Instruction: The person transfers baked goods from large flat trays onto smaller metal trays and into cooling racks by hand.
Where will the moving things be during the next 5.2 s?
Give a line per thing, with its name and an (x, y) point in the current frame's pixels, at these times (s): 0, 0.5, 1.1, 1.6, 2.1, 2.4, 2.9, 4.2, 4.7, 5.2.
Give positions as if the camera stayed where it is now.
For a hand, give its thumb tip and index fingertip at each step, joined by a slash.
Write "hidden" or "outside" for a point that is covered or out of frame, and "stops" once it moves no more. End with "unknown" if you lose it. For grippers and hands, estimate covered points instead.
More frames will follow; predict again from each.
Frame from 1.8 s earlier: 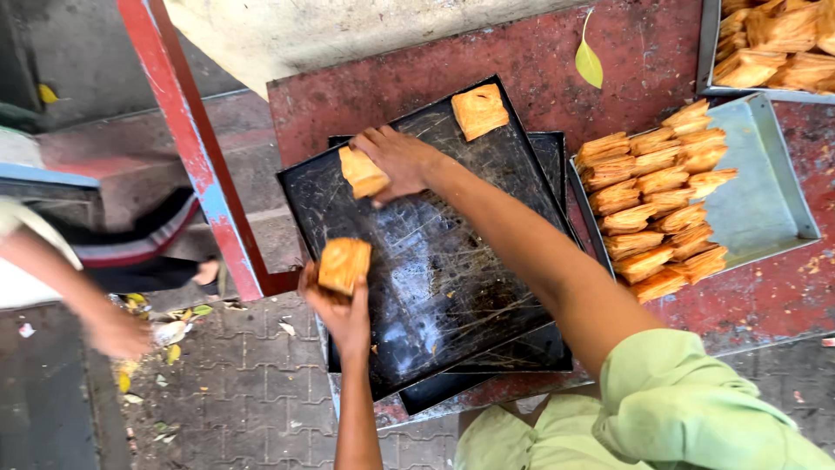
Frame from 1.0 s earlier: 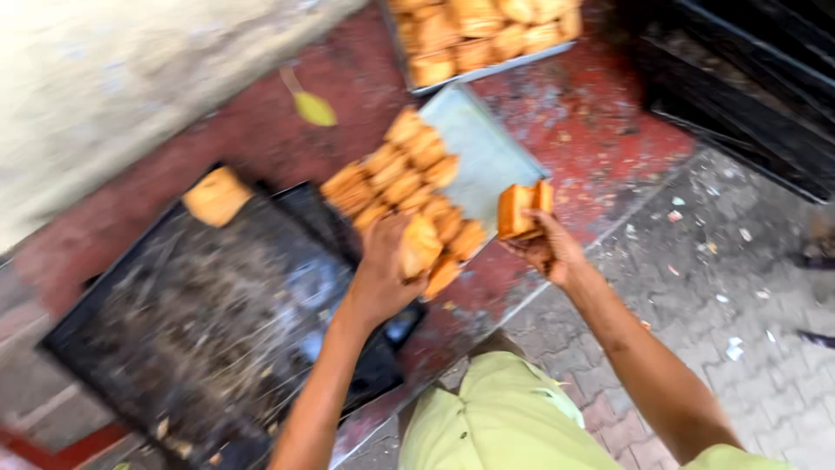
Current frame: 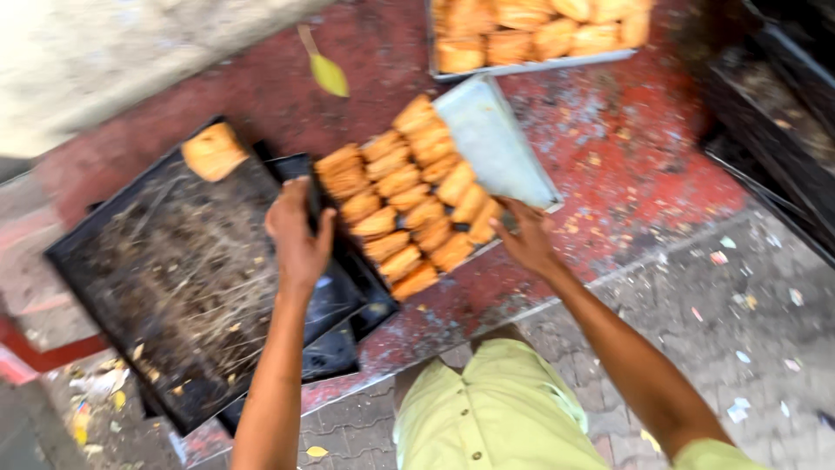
golden puff pastry: (214, 151) (212, 151) (560, 211) (514, 226) (507, 222) (507, 222) (507, 222) (507, 222) hidden hidden
left hand: (330, 216)/(300, 184) (252, 148)/(171, 154) (525, 262)/(486, 173) (480, 250)/(500, 200) (455, 244)/(443, 205) (375, 293)/(346, 266) (272, 363)/(226, 375) (267, 414)/(228, 412) outside outside
right hand: (491, 221)/(498, 196) (491, 210)/(521, 180) (520, 256)/(562, 167) (480, 245)/(540, 204) (525, 198)/(530, 169) (498, 136)/(486, 144) (566, 49)/(573, 14) (277, 413)/(268, 397) outside outside

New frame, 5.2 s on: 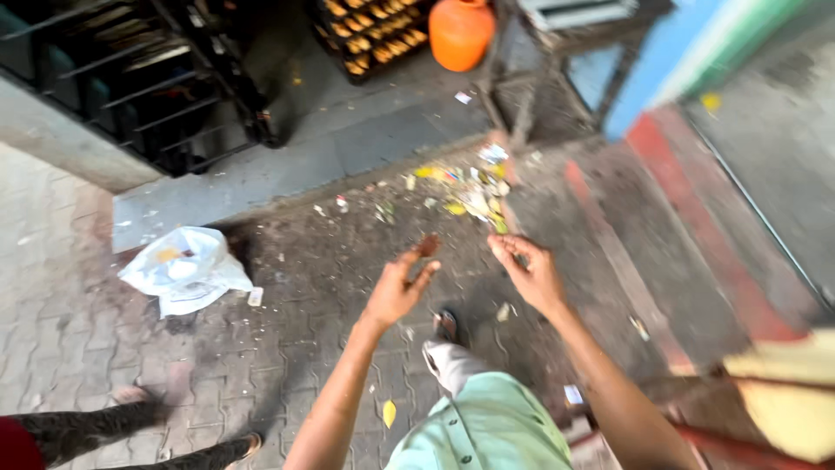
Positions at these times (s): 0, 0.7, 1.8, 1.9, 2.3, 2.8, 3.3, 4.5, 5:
black baking tray: hidden hidden outside outside outside (468, 93) (484, 363) outside outside
golden puff pastry: hidden hidden outside outside outside (509, 45) (533, 400) outside outside
golden puff pastry: hidden hidden outside outside outside (542, 138) outside outside outside
golden puff pastry: hidden hidden outside outside outside (486, 135) (426, 444) outside outside
golden puff pastry: hidden hidden outside outside outside (499, 84) (488, 417) outside outside
golden puff pastry: hidden hidden outside outside outside (546, 91) outside outside outside
golden puff pastry: hidden hidden outside outside outside (563, 1) (621, 426) outside outside
golden puff pastry: hidden hidden outside outside outside (560, 35) (574, 453) outside outside
golden puff pastry: hidden hidden outside outside outside outside (592, 376) outside outside
golden puff pastry: hidden hidden outside outside outside (446, 83) (453, 365) outside outside
golden puff pastry: hidden hidden outside outside outside (395, 89) (421, 311) outside outside
golden puff pastry: hidden hidden outside outside outside (440, 124) (412, 386) outside outside
golden puff pastry: hidden hidden outside outside (348, 20) (388, 133) (374, 337) outside outside
golden puff pastry: hidden hidden outside outside outside (459, 49) (501, 346) outside outside
left hand: (437, 265)/(435, 238) (296, 81)/(295, 73) outside outside outside (385, 51)/(400, 58) (451, 279)/(469, 279) outside outside
right hand: (500, 249)/(494, 237) (368, 20)/(368, 19) outside outside (416, 14)/(423, 18) (459, 175)/(472, 178) (391, 413)/(407, 426) outside outside

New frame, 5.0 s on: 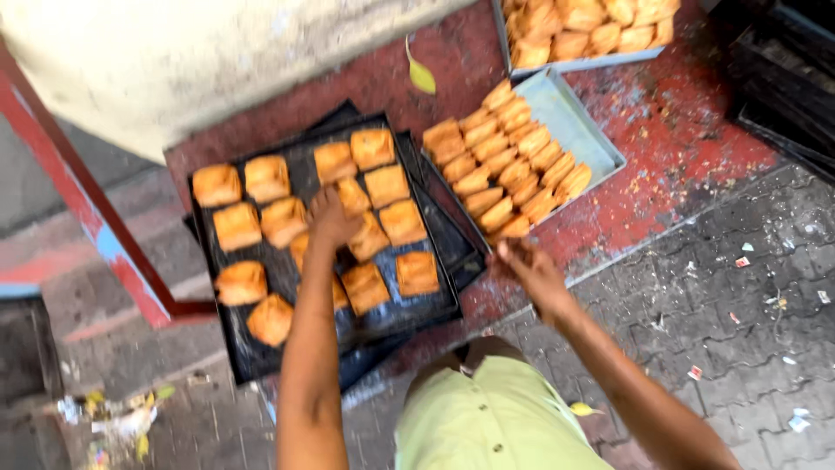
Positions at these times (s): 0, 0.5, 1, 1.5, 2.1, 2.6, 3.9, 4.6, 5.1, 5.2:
golden puff pastry: (350, 196) (351, 186) (566, 113) (538, 108) (544, 102) stops
golden puff pastry: (416, 273) (416, 273) (416, 273) (408, 286) (385, 308) (490, 202) (470, 192) stops
golden puff pastry: (365, 287) (365, 287) (365, 287) (365, 287) (342, 317) (443, 153) (442, 142) (442, 142) (454, 145) (459, 150)
golden puff pastry: (367, 236) (367, 236) (367, 236) (367, 236) (367, 236) (367, 236) (365, 258) (485, 224) (488, 235) (488, 235)
golden puff pastry: (402, 222) (402, 222) (402, 222) (402, 222) (402, 222) (402, 222) (401, 250) (537, 210) (501, 132) (500, 136)
left hand: (360, 219)/(327, 185) (376, 194)/(330, 179) (516, 205)/(482, 191) (428, 309)/(406, 293) (365, 326)/(323, 315) (467, 156)/(421, 154) (377, 281)/(344, 232) (507, 244)/(470, 196) (470, 166)/(447, 124) (472, 169)/(454, 127)
right hand: (505, 249)/(498, 244) (496, 242)/(491, 226) (571, 124)/(579, 98) (559, 117)/(546, 83) (408, 327)/(371, 288) (510, 221)/(484, 180) (415, 277)/(390, 235) (547, 241)/(526, 197) (510, 159)/(493, 109) (509, 164)/(491, 113)

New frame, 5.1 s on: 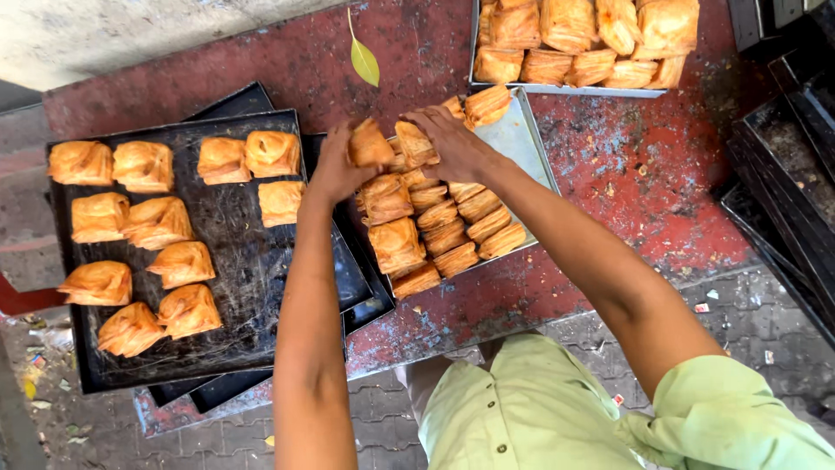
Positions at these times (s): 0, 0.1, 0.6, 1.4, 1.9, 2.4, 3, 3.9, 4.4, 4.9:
black baking tray: (193, 251) (193, 251) (193, 251) (193, 251) (193, 251) (193, 251) (222, 251) (183, 264) stops
golden puff pastry: (370, 145) (373, 153) (370, 153) (353, 165) stops
golden puff pastry: (273, 153) (273, 153) (273, 153) (271, 157) (291, 137) (503, 126) (492, 120) stops
golden puff pastry: (282, 202) (282, 202) (282, 202) (282, 202) (282, 202) (282, 202) (282, 202) (475, 213) (494, 150) (503, 141)
golden puff pastry: (223, 159) (223, 159) (223, 159) (223, 159) (223, 159) (223, 159) (223, 159) (204, 175) (461, 205) (492, 179)
left hand: (382, 174)/(360, 121) (383, 180)/(365, 127) (386, 167)/(367, 127) (259, 259)/(245, 241) (211, 311)/(206, 302) (360, 282)/(353, 264) (310, 318)/(294, 303) (221, 190)/(162, 169) (449, 249)/(458, 180) (522, 187)/(577, 154)
right hand: (424, 174)/(407, 115) (423, 179)/(405, 119) (410, 178)/(390, 113) (268, 214)/(247, 183) (273, 181)/(271, 116) (503, 116)/(520, 109) (539, 110)/(564, 106) (460, 225)/(498, 195) (495, 150)/(515, 138) (549, 175)/(531, 168)

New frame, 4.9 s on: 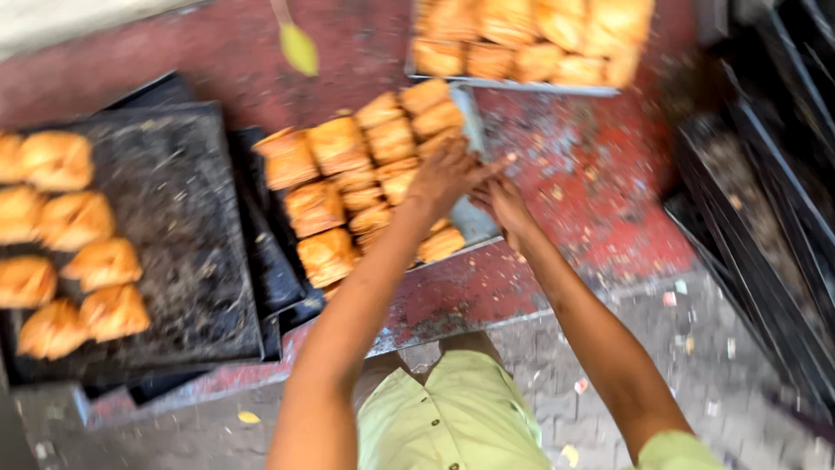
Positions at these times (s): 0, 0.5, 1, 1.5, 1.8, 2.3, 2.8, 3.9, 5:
golden puff pastry: (287, 158) (287, 158) (287, 158) (287, 158) (287, 158) (287, 158) (287, 158) (307, 145) (308, 154)
golden puff pastry: (338, 145) (338, 145) (338, 145) (338, 145) (338, 145) (338, 145) (338, 145) (344, 125) (357, 137)
golden puff pastry: (429, 177) (463, 162) stops
golden puff pastry: (103, 264) (103, 264) (103, 264) (176, 262) (304, 260) (337, 218) (368, 179) (376, 183) (376, 183)
golden puff pastry: (23, 282) (23, 282) (23, 282) (75, 279) (103, 289) (345, 283) (357, 247) (392, 228) (392, 228)
golden puff pastry: (113, 312) (113, 312) (113, 312) (113, 312) (113, 312) (113, 312) (113, 312) (113, 312) (184, 299)
golden puff pastry: (52, 330) (52, 330) (52, 330) (52, 330) (52, 330) (52, 330) (52, 330) (52, 330) (81, 321)
left hand: (458, 183)/(509, 152) (319, 264)/(312, 226) (73, 293)/outside (102, 288)/(29, 277) (138, 305)/(53, 292) (364, 310)/(292, 268) (384, 271)/(305, 240) (308, 156)/(287, 130) (135, 318)/(72, 300)
right hand: (488, 172)/(475, 164) (475, 176)/(488, 167) (145, 293)/(115, 270) (182, 287)/(140, 274) (302, 297)/(302, 233) (352, 168)/(323, 92) (380, 216)/(361, 155) (347, 147)/(349, 111) (203, 329)/(156, 286)

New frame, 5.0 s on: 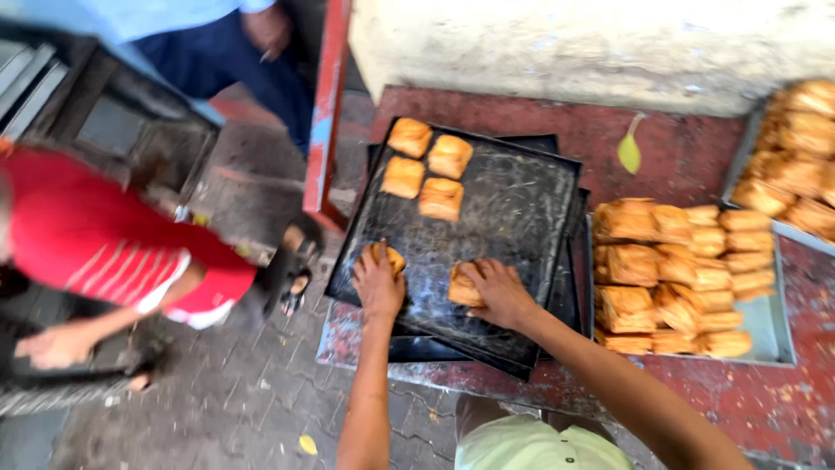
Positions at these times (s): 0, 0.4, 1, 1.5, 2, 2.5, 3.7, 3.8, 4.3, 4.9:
golden puff pastry: (468, 285) (624, 280) (726, 237) (721, 246) stops
golden puff pastry: (385, 260) (496, 273) (699, 333) (774, 334) (796, 338) (802, 335) (802, 335) (802, 335) hidden hidden
golden puff pastry: (441, 198) (441, 198) (441, 198) (441, 198) (441, 198) (441, 198) (744, 390) (784, 383) (773, 356) (735, 330)
left hand: (407, 280)/(382, 242) (509, 283)/(487, 250) (720, 356)/(686, 313) (777, 330)/(740, 328) (705, 371)/(679, 345) (476, 274)/(455, 259) (730, 449)/(749, 406) (750, 430)/(742, 357) (692, 370)/(710, 335) (432, 295)/(408, 267)
right hand: (471, 317)/(461, 263) (617, 314)/(637, 268) (744, 267)/(750, 210) (790, 382)/(799, 326) (800, 346)/(816, 320) (714, 309)/(732, 293) (732, 417)/(739, 357) (763, 418)/(801, 347) (762, 383)/(764, 322) (472, 271)/(464, 238)

